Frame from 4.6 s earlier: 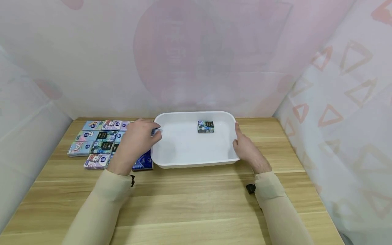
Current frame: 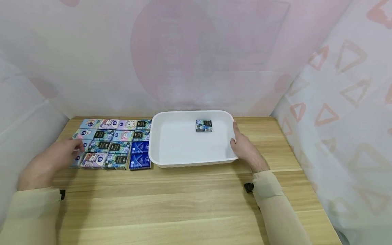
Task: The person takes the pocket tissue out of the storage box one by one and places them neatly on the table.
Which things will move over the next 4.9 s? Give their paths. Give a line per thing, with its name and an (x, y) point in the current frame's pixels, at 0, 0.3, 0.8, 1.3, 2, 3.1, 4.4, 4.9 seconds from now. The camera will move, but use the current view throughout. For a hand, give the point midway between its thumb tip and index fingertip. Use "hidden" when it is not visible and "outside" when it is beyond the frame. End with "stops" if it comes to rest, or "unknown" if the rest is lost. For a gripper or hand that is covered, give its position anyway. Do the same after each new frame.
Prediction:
blue floral tissue pack with black label: (204, 125) (204, 125) (204, 125) (204, 125) (204, 125) (207, 128) (206, 135) (195, 136)
left hand: (77, 152) (103, 139) (137, 131) (163, 130) (195, 129) (206, 132) (202, 139) (189, 140)

